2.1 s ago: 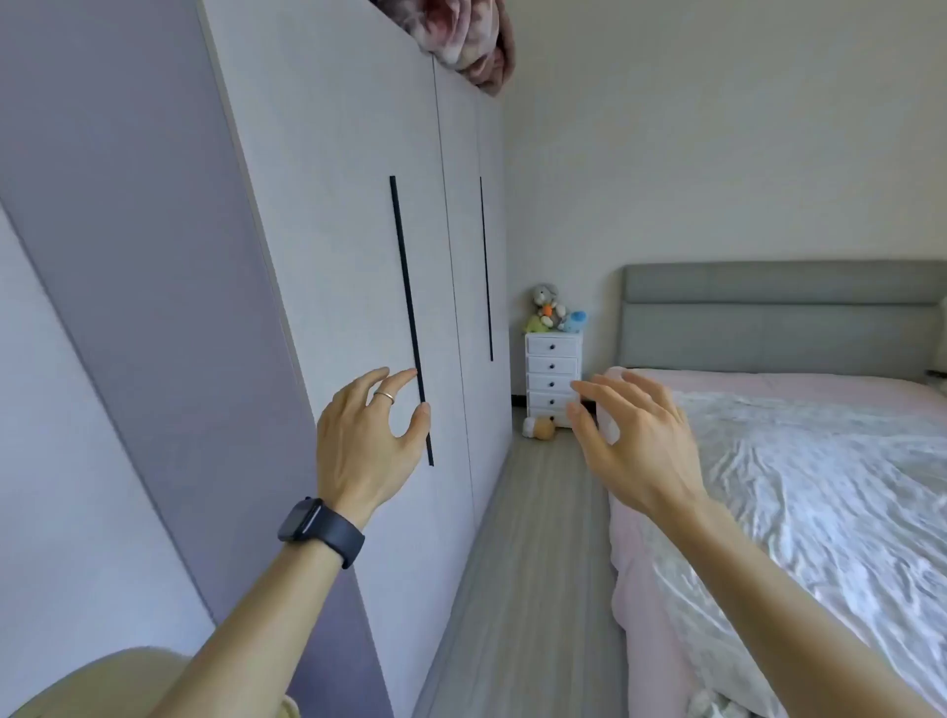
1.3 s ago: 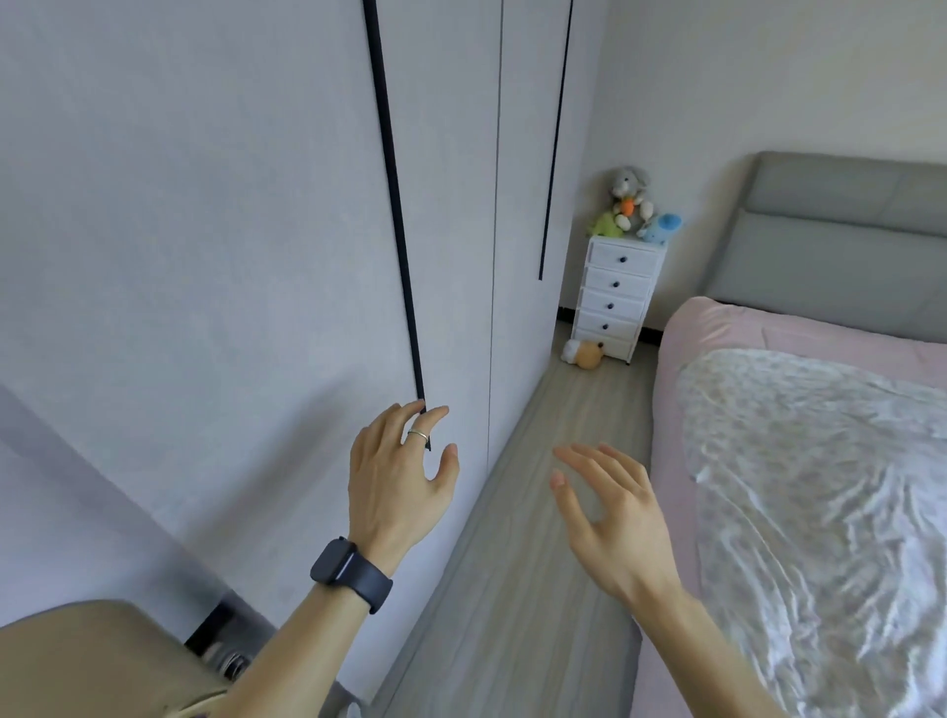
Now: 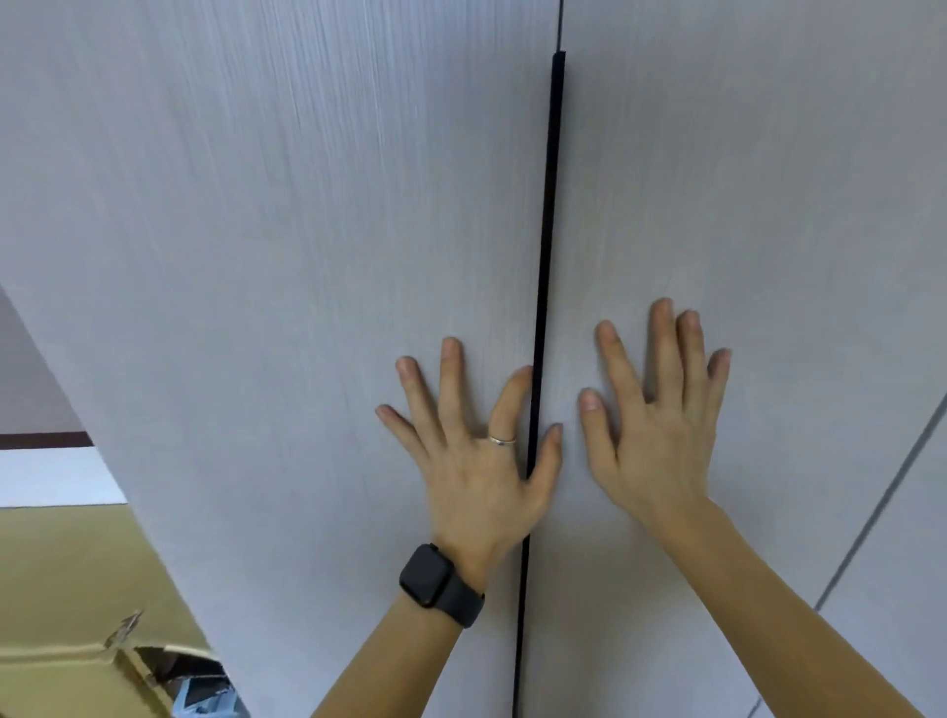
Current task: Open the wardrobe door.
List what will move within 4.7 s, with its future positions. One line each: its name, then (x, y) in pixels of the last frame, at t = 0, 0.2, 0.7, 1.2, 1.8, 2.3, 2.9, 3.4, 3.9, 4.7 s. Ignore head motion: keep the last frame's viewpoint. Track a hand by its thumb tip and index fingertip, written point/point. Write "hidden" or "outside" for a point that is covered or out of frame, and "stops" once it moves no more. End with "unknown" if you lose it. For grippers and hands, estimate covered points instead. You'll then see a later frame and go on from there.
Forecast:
wardrobe door with black handle: (318, 340) (322, 351) (324, 336) (323, 391) (240, 686) outside outside outside stops
plain wardrobe door without handle: (740, 340) (740, 340) (740, 340) (740, 340) (740, 340) (740, 340) (740, 340) (740, 340) (740, 340) (736, 418)
left hand: (553, 417)/(521, 360) (541, 415)/(515, 349) (538, 432)/(508, 436) (545, 505)/(522, 515) outside unknown
right hand: (596, 383)/(618, 321) (593, 387)/(611, 324) (593, 388)/(611, 327) (603, 393)/(619, 328) outside outside outside outside (793, 540)/(806, 460) (693, 530)/(773, 440)

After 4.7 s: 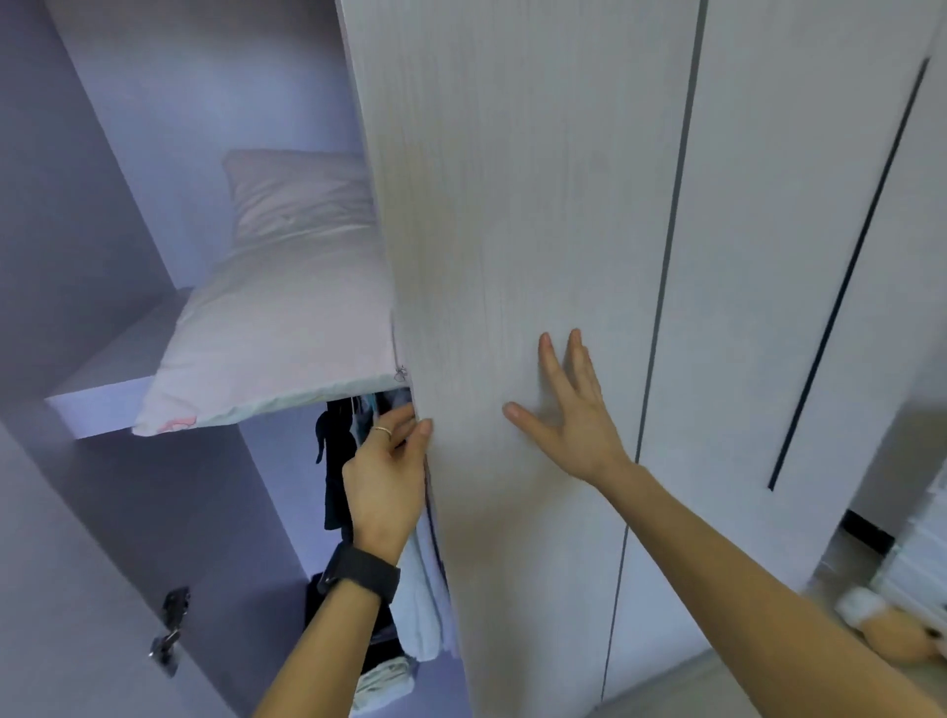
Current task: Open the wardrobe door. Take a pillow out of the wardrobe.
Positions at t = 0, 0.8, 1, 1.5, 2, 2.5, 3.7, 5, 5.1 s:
plain wardrobe door without handle: (525, 326) (676, 465) (715, 429) (810, 371) (814, 345) (681, 340) stops
pink pillow with bow patch: (289, 303) (289, 303) (289, 303) (289, 303) (289, 303) (289, 303) (375, 306) (404, 361) (402, 358)
left hand: (425, 422)/(414, 405) (628, 530)/(641, 473) (718, 548)/(727, 469) (858, 585)/(906, 468) (870, 563)/(924, 473) (593, 600)/(587, 538) (301, 211)/(251, 233) (369, 341)/(275, 319) (379, 358)/(284, 334)
right hand: (510, 404)/(547, 334) (620, 616)/(671, 548) (707, 647)/(775, 590) (937, 605)/outside outside (657, 598)/(648, 563) (384, 174)/(433, 202) (444, 333)/(491, 267) (447, 347)/(492, 281)

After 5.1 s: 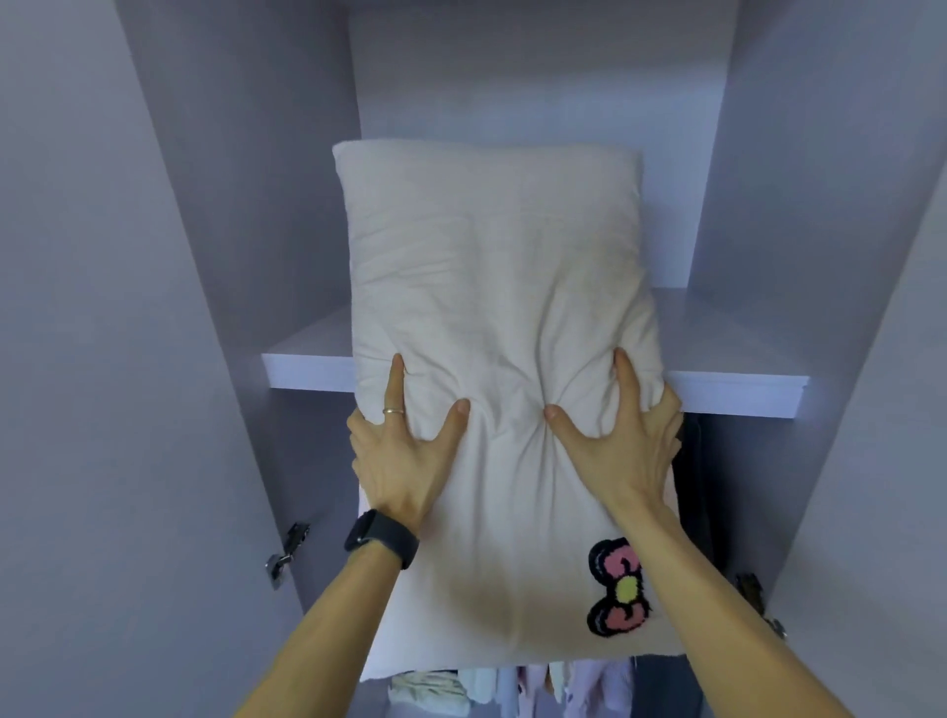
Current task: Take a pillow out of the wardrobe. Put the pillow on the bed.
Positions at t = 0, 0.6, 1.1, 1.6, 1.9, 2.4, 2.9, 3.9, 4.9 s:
pink pillow with bow patch: (511, 400) (286, 507) hidden hidden hidden hidden hidden hidden hidden
left hand: (468, 399)/(396, 354) outside unknown
right hand: (546, 406)/(622, 348) (372, 641)/(464, 516) unknown

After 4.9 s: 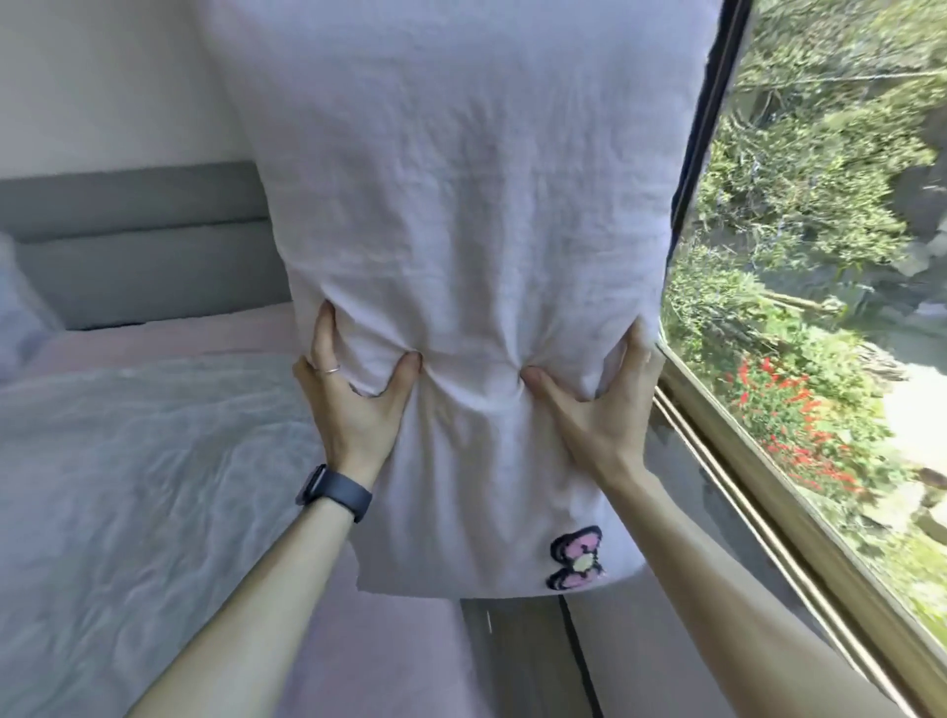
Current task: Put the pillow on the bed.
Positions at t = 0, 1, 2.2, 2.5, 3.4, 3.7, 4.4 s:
pink pillow with bow patch: (481, 289) (359, 309) (333, 273) (327, 270) (301, 296) (301, 291) (295, 301)
left hand: (415, 357)/(331, 306) (323, 294)/(272, 290) (300, 265)/(274, 279) (302, 263)/(277, 283) (289, 300)/(272, 314) (314, 289)/(294, 293) (357, 304)/(329, 308)
right hand: (527, 374)/(628, 310) (375, 283)/(404, 263) (330, 253)/(339, 246) (318, 251)/(325, 255) (288, 281)/(287, 279) (315, 285)/(305, 284) (348, 286)/(349, 283)

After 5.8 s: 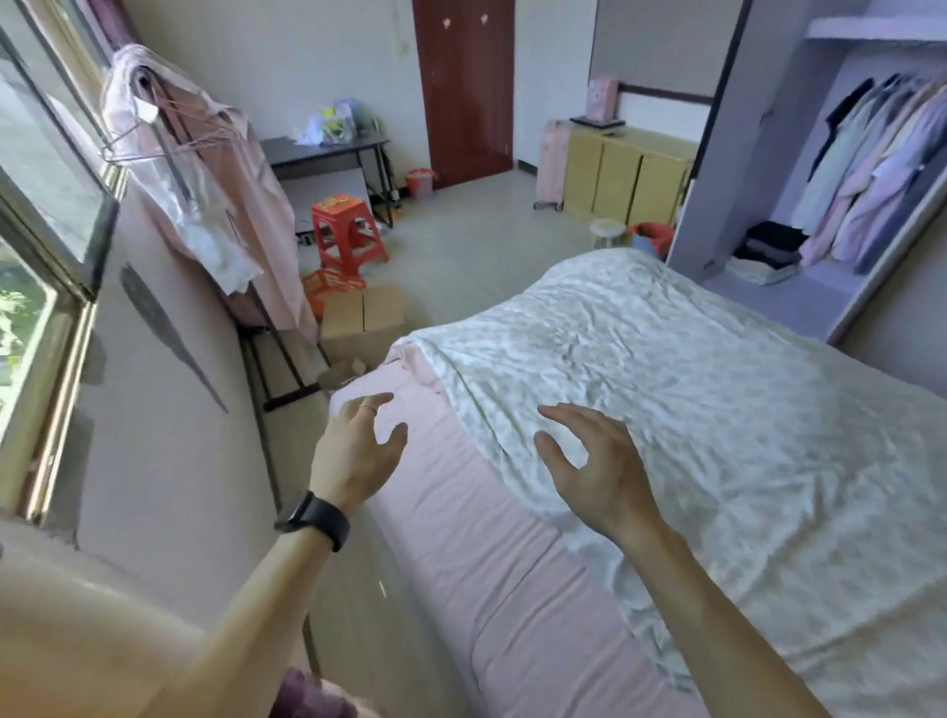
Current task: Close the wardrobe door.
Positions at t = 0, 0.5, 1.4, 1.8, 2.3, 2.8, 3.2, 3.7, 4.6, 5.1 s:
left hand: (402, 425)/(389, 396) (257, 322)/(248, 306) (205, 197)/(202, 186) (257, 171)/(259, 162) (346, 140)/(352, 133) (421, 96)/(430, 89) (489, 82)/(496, 74) (551, 93)/(559, 88) (669, 99)/(681, 96) (737, 114)/(751, 113)
right hand: (537, 441)/(536, 418) (349, 287)/(351, 277) (261, 187)/(264, 183) (297, 170)/(302, 167) (370, 143)/(379, 142) (440, 103)/(448, 98) (506, 85)/(513, 79) (564, 90)/(572, 88) (670, 105)/(677, 106) (723, 111)/(734, 118)

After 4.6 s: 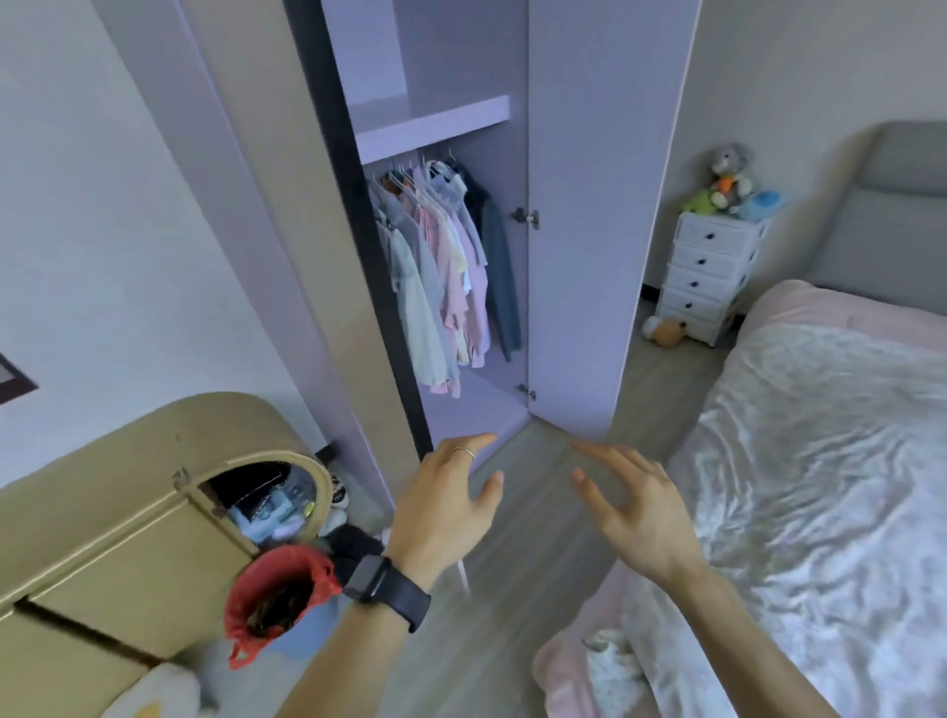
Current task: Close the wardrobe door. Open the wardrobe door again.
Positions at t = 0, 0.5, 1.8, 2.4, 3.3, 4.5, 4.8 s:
wardrobe door with black handle: (770, 159) (770, 159) (770, 159) (770, 159) (770, 159) (630, 12) (666, 14)
left hand: (496, 469)/(492, 431) (602, 343)/(609, 324) (742, 164)/(745, 154) (657, 138)/(648, 131) (623, 53)/(613, 40) (641, 62)/(641, 67) (678, 56)/(669, 64)
right hand: (576, 472)/(573, 451) (636, 360)/(644, 351) (767, 163)/(769, 157) (687, 134)/(680, 130) (632, 48)/(633, 29) (631, 56)/(632, 31) (669, 83)/(664, 68)

